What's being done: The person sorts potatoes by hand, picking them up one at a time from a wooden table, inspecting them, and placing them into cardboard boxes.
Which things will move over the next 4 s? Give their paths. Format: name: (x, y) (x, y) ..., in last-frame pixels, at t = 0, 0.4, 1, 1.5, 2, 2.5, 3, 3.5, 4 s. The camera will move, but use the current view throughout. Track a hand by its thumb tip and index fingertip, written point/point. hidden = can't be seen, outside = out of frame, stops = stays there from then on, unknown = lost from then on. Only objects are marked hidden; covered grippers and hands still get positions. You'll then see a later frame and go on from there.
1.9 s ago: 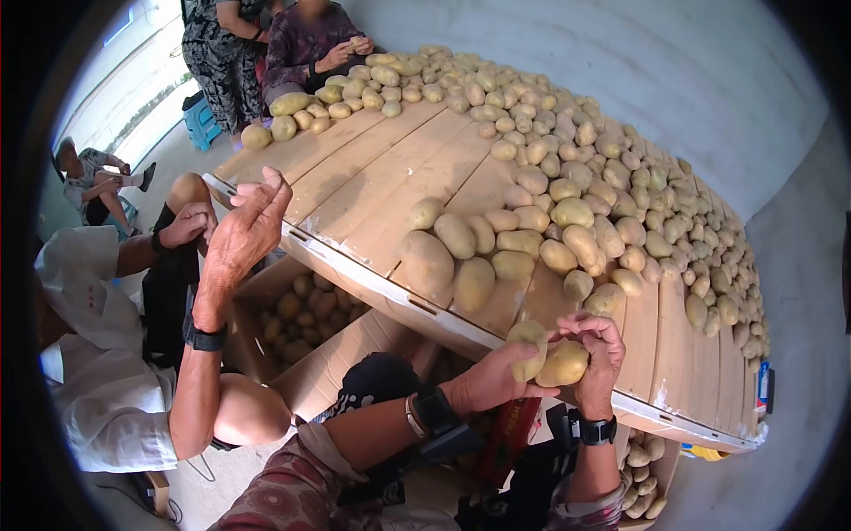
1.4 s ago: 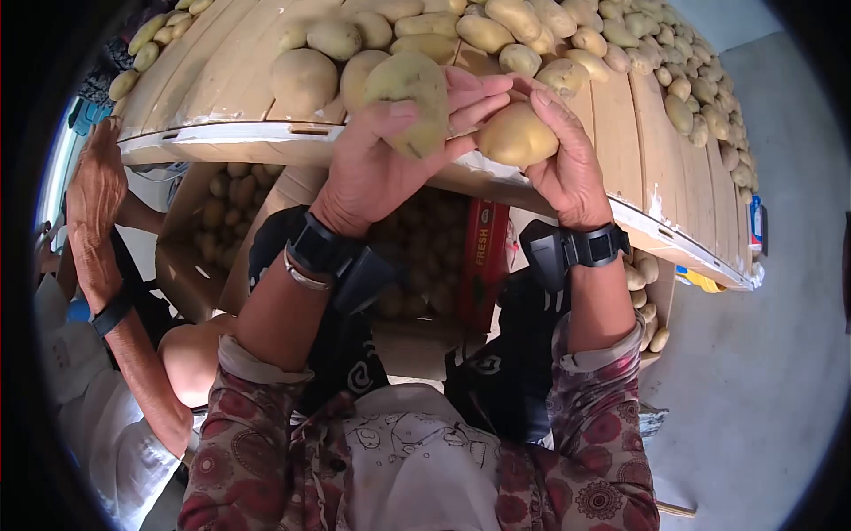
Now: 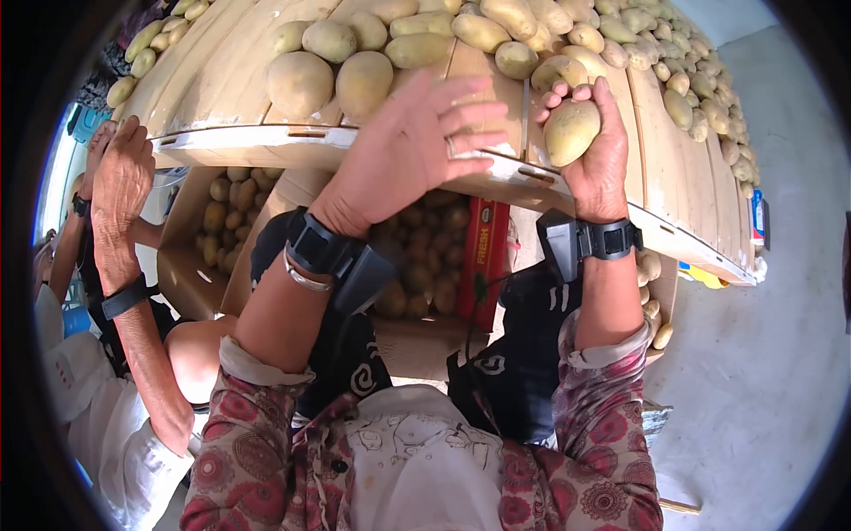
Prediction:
smooth yellow potato: (572, 131) (590, 138) (485, 141) (508, 119) (482, 173) hidden hidden hidden hidden
left hand: (415, 65)/(493, 84) (445, 105)/(464, 114) (464, 104)/(501, 150) (493, 144)/(496, 109) (435, 90)/(451, 103) (436, 106)/(435, 81) (377, 90)/(315, 43) (386, 80)/(321, 58) (393, 73)/(327, 59)
right hand: (603, 81)/(582, 97) (631, 89)/(606, 106) (507, 101)/(485, 93) (513, 107)/(503, 87) (455, 177)/(456, 143) (522, 139)/(536, 123) (601, 175)/(633, 162) (597, 176)/(626, 159) (599, 178)/(616, 156)

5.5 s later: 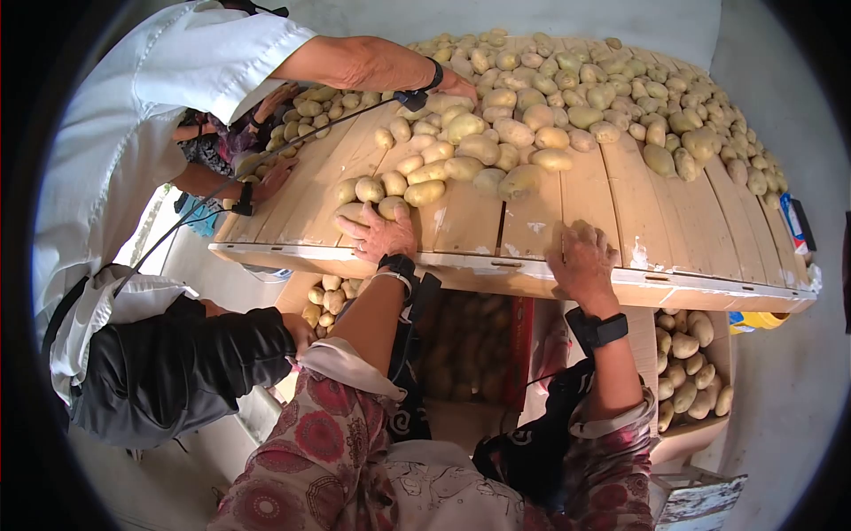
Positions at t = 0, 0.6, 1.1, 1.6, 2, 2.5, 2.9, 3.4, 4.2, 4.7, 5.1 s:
long blemished potato: (520, 182) (520, 182) (520, 182) (520, 182) (520, 182) (520, 182) (553, 190) (543, 183) (509, 246) (522, 226) (528, 218)
right hand: (555, 254)/(568, 231) (543, 183)/(547, 173) (521, 157)/(544, 145) (483, 129)/(500, 124) (502, 141)/(510, 133) (481, 167)/(487, 150) (537, 188)/(548, 169) (533, 191)/(550, 173) (515, 202)/(510, 197) (538, 188)/(531, 191) (546, 185)/(538, 189)

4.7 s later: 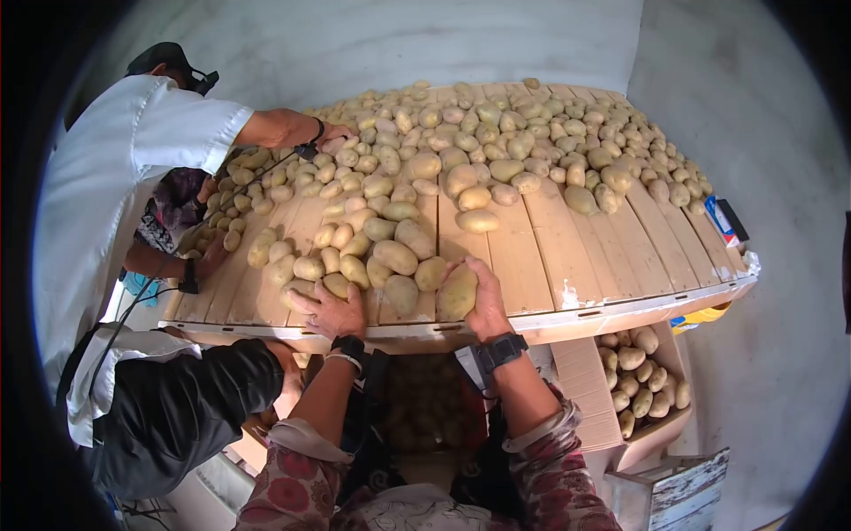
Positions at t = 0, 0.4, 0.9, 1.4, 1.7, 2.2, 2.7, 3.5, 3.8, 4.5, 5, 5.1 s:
long blemished potato: (457, 293) (461, 284) (446, 293) (447, 295) (447, 294) (445, 297) (445, 298) (441, 298) (442, 299) (440, 307) (452, 311) (448, 311)
right hand: (468, 257)/(462, 260) (475, 252)/(468, 256) (452, 257)/(440, 259) (453, 258)/(439, 261) (454, 256)/(440, 259) (453, 258)/(439, 260) (450, 261)/(438, 261) (446, 259)/(438, 258) (447, 259)/(436, 261) (443, 265)/(438, 262) (451, 270)/(447, 266) (448, 271)/(446, 266)

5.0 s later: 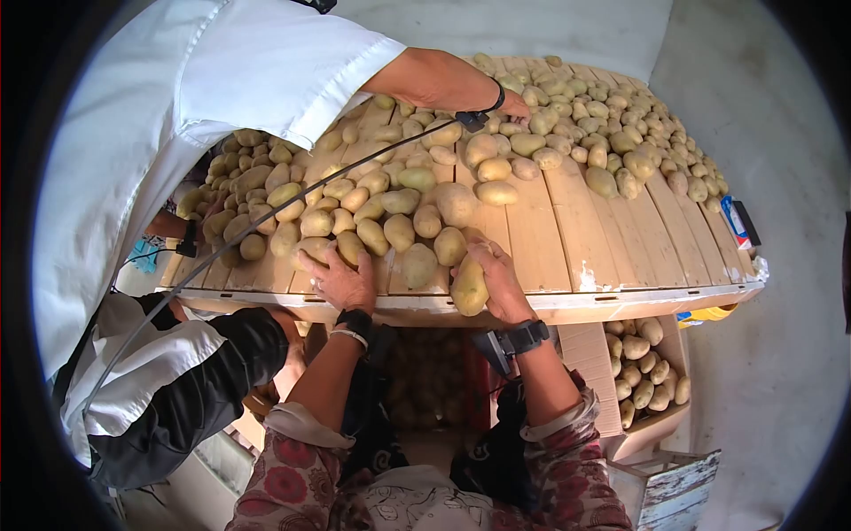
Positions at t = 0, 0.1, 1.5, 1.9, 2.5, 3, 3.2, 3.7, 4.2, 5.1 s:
long blemished potato: (469, 285) (465, 285) (446, 272) (456, 267) (429, 336) (441, 298) (463, 289) (502, 245) (506, 267) (495, 253)
small grey-green potato: (419, 265) (419, 265) (410, 277) (421, 270) (425, 270) (469, 251) (475, 237) (504, 229) (528, 222) (519, 209)
large round tan potato: (351, 247) (351, 247) (351, 247) (351, 247) (351, 247) (341, 261) (358, 261) (343, 275) (329, 255) (350, 243)
left hand: (362, 254)/(333, 242) (361, 253)/(333, 244) (424, 285)/(393, 247) (438, 284)/(403, 245) (325, 248)/(292, 239) (345, 256)/(310, 245) (362, 255)/(325, 243) (351, 277)/(334, 258) (384, 283)/(372, 242) (379, 275)/(373, 241)
right hand: (472, 242)/(466, 238) (469, 243)/(464, 238) (454, 233)/(449, 227) (466, 225)/(455, 226) (402, 296)/(394, 306) (430, 258)/(418, 266) (453, 244)/(440, 249) (523, 216)/(518, 210) (495, 249)/(512, 228) (521, 228)/(523, 219)

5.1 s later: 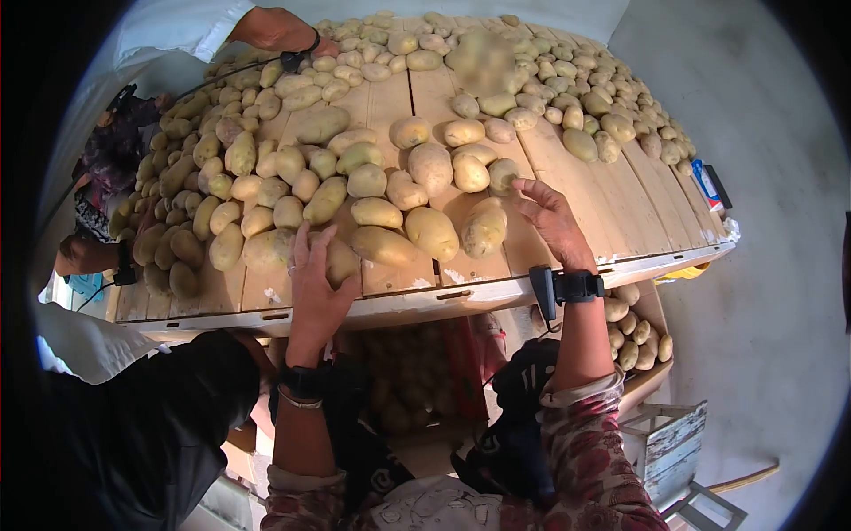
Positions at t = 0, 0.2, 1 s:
long blemished potato: (484, 228) (484, 228) (485, 297)
large round tan potato: (335, 260) (328, 267) (335, 290)
left hand: (351, 275)/(337, 232) (332, 263)/(312, 224) (328, 254)/(323, 234)
right hand: (517, 200)/(515, 189) (520, 201)/(524, 202) (468, 276)/(464, 254)

